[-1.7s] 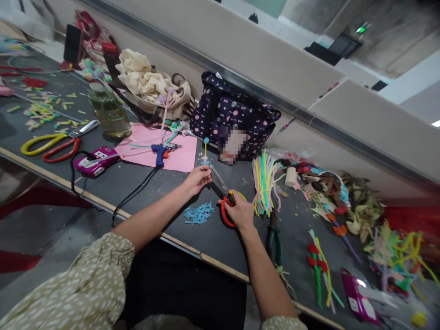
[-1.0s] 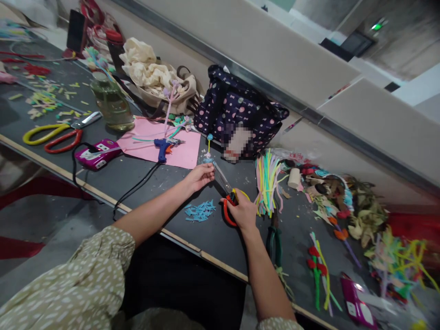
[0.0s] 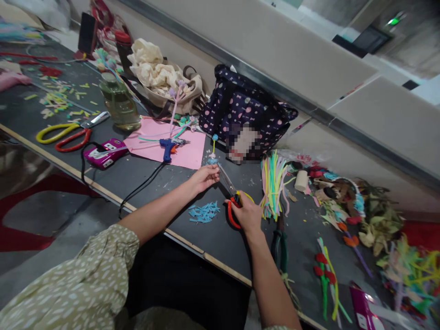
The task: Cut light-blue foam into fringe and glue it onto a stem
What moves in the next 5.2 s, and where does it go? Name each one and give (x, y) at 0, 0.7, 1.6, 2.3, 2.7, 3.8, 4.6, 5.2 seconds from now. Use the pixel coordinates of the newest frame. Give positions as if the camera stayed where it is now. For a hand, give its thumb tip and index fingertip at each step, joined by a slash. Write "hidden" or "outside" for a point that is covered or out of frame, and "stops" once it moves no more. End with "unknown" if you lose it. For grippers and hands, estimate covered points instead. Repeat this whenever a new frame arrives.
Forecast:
scissors with red and yellow handles: (234, 195) (234, 196) (236, 194) (242, 192) (240, 191) (252, 189) stops
left hand: (221, 171)/(217, 169) (222, 170)/(217, 169) (223, 189)/(225, 187) (220, 172)/(231, 167) (214, 170)/(225, 162) (217, 162)/(217, 156) (223, 159)/(222, 162) (217, 153)/(215, 160)
right hand: (229, 200)/(236, 192) (228, 200)/(236, 194) (231, 196)/(241, 194) (238, 196)/(247, 192) (238, 197)/(245, 193) (248, 192)/(257, 191) stops

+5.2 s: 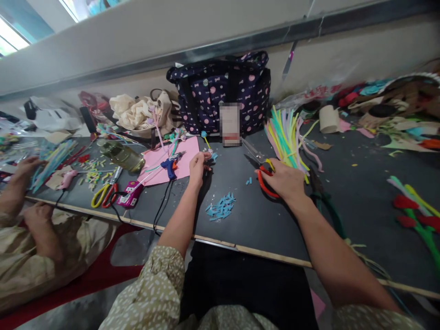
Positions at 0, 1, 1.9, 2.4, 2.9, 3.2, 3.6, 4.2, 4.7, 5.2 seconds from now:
scissors with red and yellow handles: (262, 165) (262, 165) (260, 167) (252, 171) (249, 175) (243, 179) (246, 180) (234, 179) (237, 176) (235, 176)
small light-blue foam piece: (249, 181) hidden hidden (222, 164) (212, 156) (212, 156) (225, 169) hidden hidden hidden
left hand: (203, 151)/(209, 156) (240, 183)/(246, 181) (234, 183)/(230, 183) (224, 163)/(221, 165) (214, 159)/(212, 157) (214, 158)/(211, 157) (223, 169)/(226, 169) (222, 168)/(223, 169) stops
right hand: (258, 169)/(268, 166) (253, 169)/(258, 167) (251, 172)/(257, 169) (248, 178)/(252, 172) (247, 184)/(247, 171) (240, 187)/(244, 178) (241, 187)/(244, 175) (252, 173)/(257, 150) (250, 177)/(254, 158) (241, 191)/(245, 176)

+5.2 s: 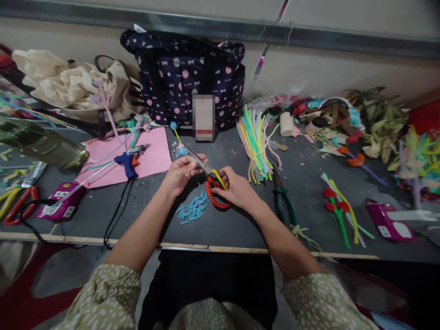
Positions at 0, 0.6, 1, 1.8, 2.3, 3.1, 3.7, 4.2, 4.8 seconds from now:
small light-blue foam piece: hidden (187, 156) (178, 155) (182, 156) (183, 157) stops
left hand: (198, 164)/(197, 165) (188, 156)/(184, 157) (184, 155)/(179, 154) (185, 156)/(181, 156) (186, 157)/(182, 156) (185, 155)/(181, 154) (187, 157)/(182, 156) (188, 158)/(181, 157) (190, 159)/(183, 158)

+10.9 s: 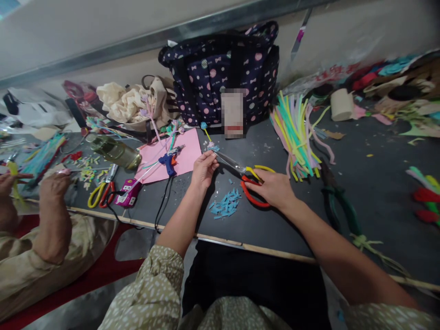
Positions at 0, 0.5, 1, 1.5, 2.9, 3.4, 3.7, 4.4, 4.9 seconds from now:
scissors with red and yellow handles: (245, 174) (247, 169) (248, 172) (247, 172) (250, 171) (252, 169) (252, 168) stops
left hand: (217, 154)/(213, 153) (215, 153)/(212, 151) (215, 153)/(213, 152) (217, 155)/(213, 153) (218, 156)/(213, 153) (224, 166)/(230, 152) (220, 164)/(222, 147) (234, 183)/(233, 178) (228, 182)/(230, 182)
right hand: (245, 181)/(253, 181) (245, 179)/(255, 171) (248, 180)/(253, 170) (248, 181)/(254, 169) (250, 177)/(257, 170) (257, 177)/(258, 167) (258, 177)/(258, 167) (255, 173)/(258, 166) (255, 173)/(258, 167)

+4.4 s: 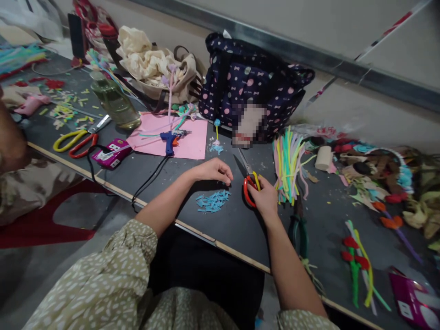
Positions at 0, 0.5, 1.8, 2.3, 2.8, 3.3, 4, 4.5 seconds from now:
scissors with red and yellow handles: (250, 176) (248, 176) (244, 178) stops
small light-blue foam strip: (228, 185) (223, 182) (218, 145) (218, 146) (219, 146) (220, 146) (220, 149) (221, 151)
left hand: (229, 184)/(231, 179) (221, 182)/(223, 182) (218, 148)/(217, 144) (219, 147)/(217, 144) (222, 149)/(219, 146) (221, 149)/(217, 147) (222, 151)/(219, 149) (223, 153)/(219, 152)
right hand: (247, 183)/(250, 178) (247, 183)/(250, 179) (238, 187)/(246, 178) stops

